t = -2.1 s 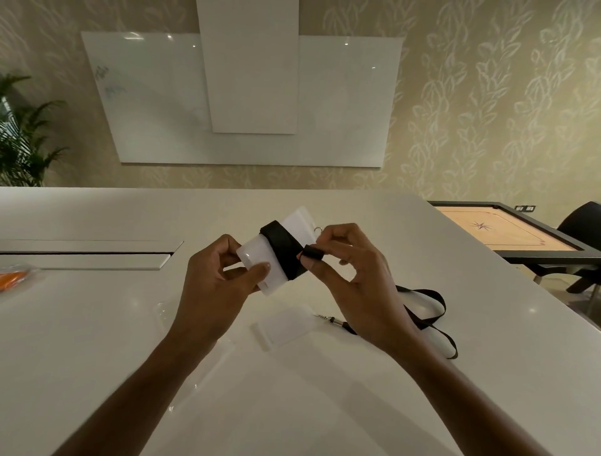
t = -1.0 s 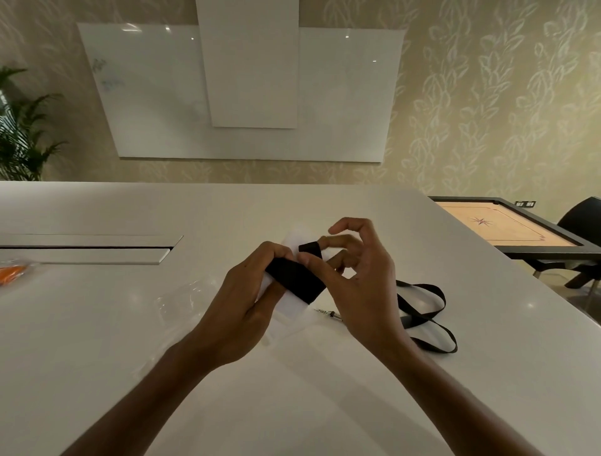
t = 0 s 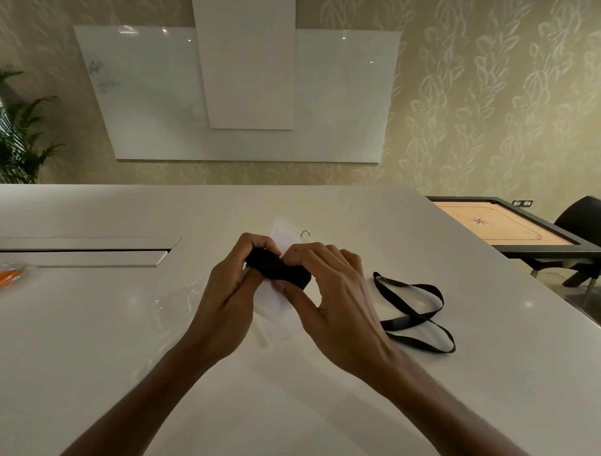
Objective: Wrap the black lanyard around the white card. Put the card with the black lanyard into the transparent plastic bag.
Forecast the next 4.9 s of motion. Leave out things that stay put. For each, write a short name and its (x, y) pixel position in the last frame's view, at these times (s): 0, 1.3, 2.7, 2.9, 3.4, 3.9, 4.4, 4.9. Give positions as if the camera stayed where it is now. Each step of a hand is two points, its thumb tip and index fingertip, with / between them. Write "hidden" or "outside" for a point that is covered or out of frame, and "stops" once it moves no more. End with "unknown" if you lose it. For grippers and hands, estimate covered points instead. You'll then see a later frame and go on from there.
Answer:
white card holder with black lanyard: (279, 269) (288, 258) (312, 360) (319, 386) (314, 415) (307, 423) stops
transparent plastic bag: (161, 355) (161, 355) (161, 355) (161, 355) (212, 365) (241, 364) (250, 367) (243, 372)
left hand: (260, 264)/(279, 257) (287, 272)/(275, 241) (270, 347)/(265, 334) (233, 362)/(211, 334) (223, 363)/(217, 358) (251, 361)/(252, 350) (281, 389)/(245, 316) (273, 390)/(241, 318)
right hand: (283, 281)/(282, 265) (290, 277)/(305, 224) (305, 390)/(307, 315) (314, 415)/(312, 340) (306, 439)/(303, 364) (278, 330)/(277, 339) (267, 347)/(272, 339) (277, 345)/(271, 331)

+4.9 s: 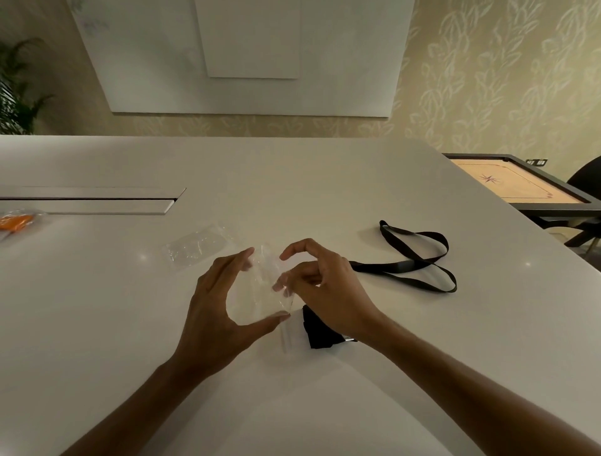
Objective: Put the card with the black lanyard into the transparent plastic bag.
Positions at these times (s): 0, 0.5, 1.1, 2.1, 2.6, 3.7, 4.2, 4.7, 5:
white card holder with black lanyard: (318, 329) (318, 329) (318, 329) (318, 329) (318, 329) (320, 300) (307, 295) (292, 303) (283, 305)
transparent plastic bag: (258, 290) (253, 294) (260, 296) (263, 309) (262, 312) (248, 306) (258, 310) (261, 315) (262, 313)
left hand: (284, 315)/(252, 253) (284, 313)/(250, 254) (281, 315)/(258, 259) (294, 331)/(269, 264) (293, 339)/(269, 271) (268, 330)/(255, 267) (283, 338)/(267, 271) (289, 350)/(271, 277) (289, 346)/(269, 278)
right hand: (287, 277)/(281, 265) (264, 285)/(266, 273) (290, 279)/(270, 286) (264, 301)/(261, 291) (266, 302)/(267, 280) (324, 327)/(311, 272) (311, 327)/(294, 263) (295, 323)/(282, 276) (290, 305)/(283, 268)

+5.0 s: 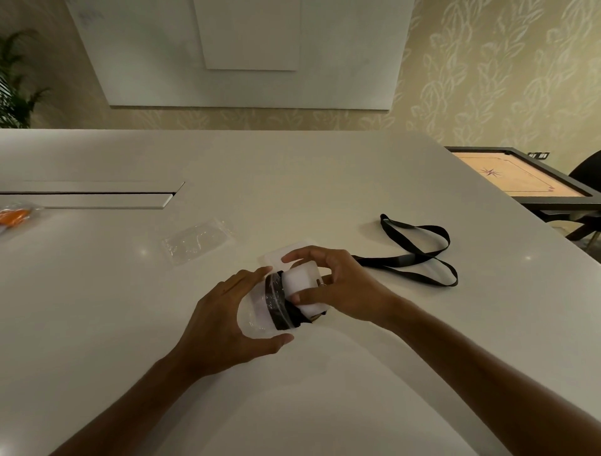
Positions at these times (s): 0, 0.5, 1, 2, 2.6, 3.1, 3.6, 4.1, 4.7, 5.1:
white card holder with black lanyard: (283, 300) (267, 302) (259, 312) (254, 330) (267, 320) (263, 315) (264, 315) (265, 319) (257, 313) (258, 311)
transparent plastic bag: (262, 308) (259, 306) (262, 306) (255, 327) (267, 318) (264, 314) (264, 313) (266, 316) (258, 311) (257, 308)
left hand: (289, 341)/(269, 273) (288, 329)/(265, 273) (294, 331)/(266, 272) (245, 286)/(250, 285) (247, 280)/(249, 269) (234, 272)/(242, 270) (232, 270)/(241, 272) (236, 272)/(248, 271) (230, 269)/(238, 268) (226, 266)/(235, 268)
right hand: (290, 300)/(283, 262) (288, 281)/(290, 247) (280, 293)/(286, 283) (285, 297)/(287, 295) (295, 282)/(299, 258) (305, 278)/(301, 284) (299, 273)/(299, 282) (291, 275)/(294, 285) (294, 273)/(297, 285) (300, 274)/(297, 284)

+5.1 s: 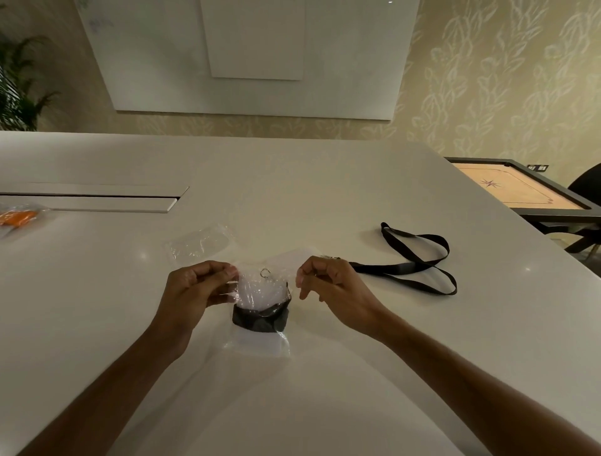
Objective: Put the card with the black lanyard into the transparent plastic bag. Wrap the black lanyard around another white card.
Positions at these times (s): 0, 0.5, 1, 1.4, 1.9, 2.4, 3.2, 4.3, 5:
white card holder with black lanyard: (261, 313) (184, 282) (96, 267) (76, 252) (52, 227) (42, 222) (50, 224) stops
transparent plastic bag: (261, 310) (185, 275) (96, 268) (76, 253) (51, 229) (41, 224) (48, 226) stops
white card holder with black lanyard: (290, 264) (290, 264) (290, 264) (290, 264) (290, 264) (290, 264) (290, 264) (295, 263) (264, 227)
left hand: (230, 270)/(238, 272) (153, 257)/(155, 246) (101, 288)/(101, 250) (53, 262)/(73, 250) (23, 238)/(35, 222) (12, 236)/(14, 217) (130, 273)/(135, 271) (286, 287)/(275, 253) (251, 257)/(242, 230)
right hand: (302, 279)/(299, 289) (196, 274)/(210, 243) (112, 272)/(120, 250) (74, 264)/(79, 245) (49, 239)/(54, 221) (42, 226)/(63, 222) (160, 280)/(170, 282) (300, 283)/(301, 242) (314, 237)/(312, 226)

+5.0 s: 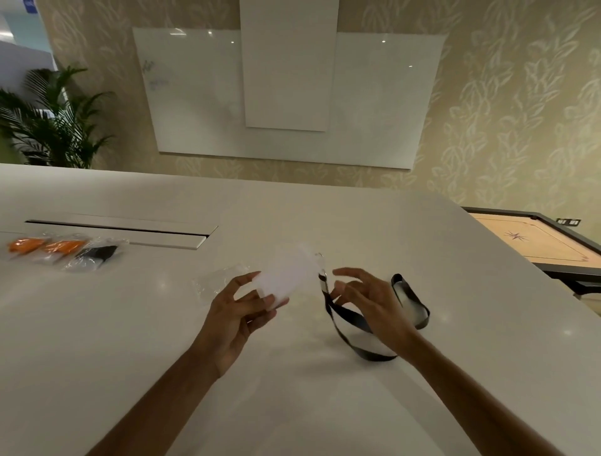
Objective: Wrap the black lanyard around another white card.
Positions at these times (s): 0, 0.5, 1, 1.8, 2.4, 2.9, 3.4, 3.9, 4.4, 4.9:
white card holder with black lanyard: (286, 273) (281, 264) (286, 251) (354, 291) (318, 242) (289, 229) (298, 250) (337, 290) (308, 239) (316, 254)
left hand: (273, 302)/(266, 274) (268, 288)/(252, 268) (271, 268)/(266, 240) (322, 289)/(332, 263) (293, 252)/(294, 230) (274, 241)/(265, 224) (285, 256)/(278, 241) (309, 285)/(316, 268) (284, 243)/(280, 221) (299, 262)/(300, 222)
right hand: (333, 286)/(332, 275) (281, 294)/(292, 271) (283, 300)/(278, 314) (350, 240)/(350, 257) (307, 292)/(300, 262) (288, 276)/(291, 298) (319, 247)/(309, 265) (362, 227)/(340, 226) (346, 249)/(325, 248) (328, 248)/(321, 260)

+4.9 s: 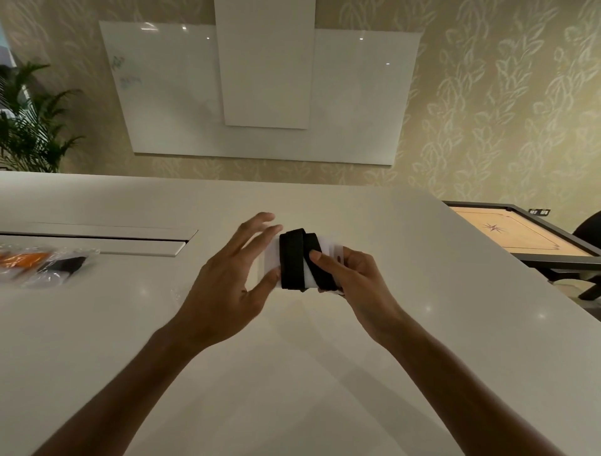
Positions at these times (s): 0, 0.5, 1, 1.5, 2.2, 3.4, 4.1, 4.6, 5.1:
white card holder with black lanyard: (302, 260) (294, 270) (279, 241) (267, 247) (296, 280) (304, 284) (296, 273) (297, 276) (299, 290)
left hand: (285, 271)/(284, 227) (285, 306)/(280, 238) (278, 274)/(257, 220) (268, 276)/(247, 217) (296, 317)/(291, 244) (314, 316)/(294, 258) (299, 311)/(275, 244) (301, 312)/(277, 249) (293, 324)/(287, 253)
right hand: (314, 254)/(308, 267) (319, 249)/(299, 270) (344, 243)/(294, 260) (289, 288)/(280, 273) (317, 257)/(304, 257) (312, 262)/(313, 254) (306, 276)/(301, 267) (301, 279)/(298, 254) (303, 321)/(297, 260)

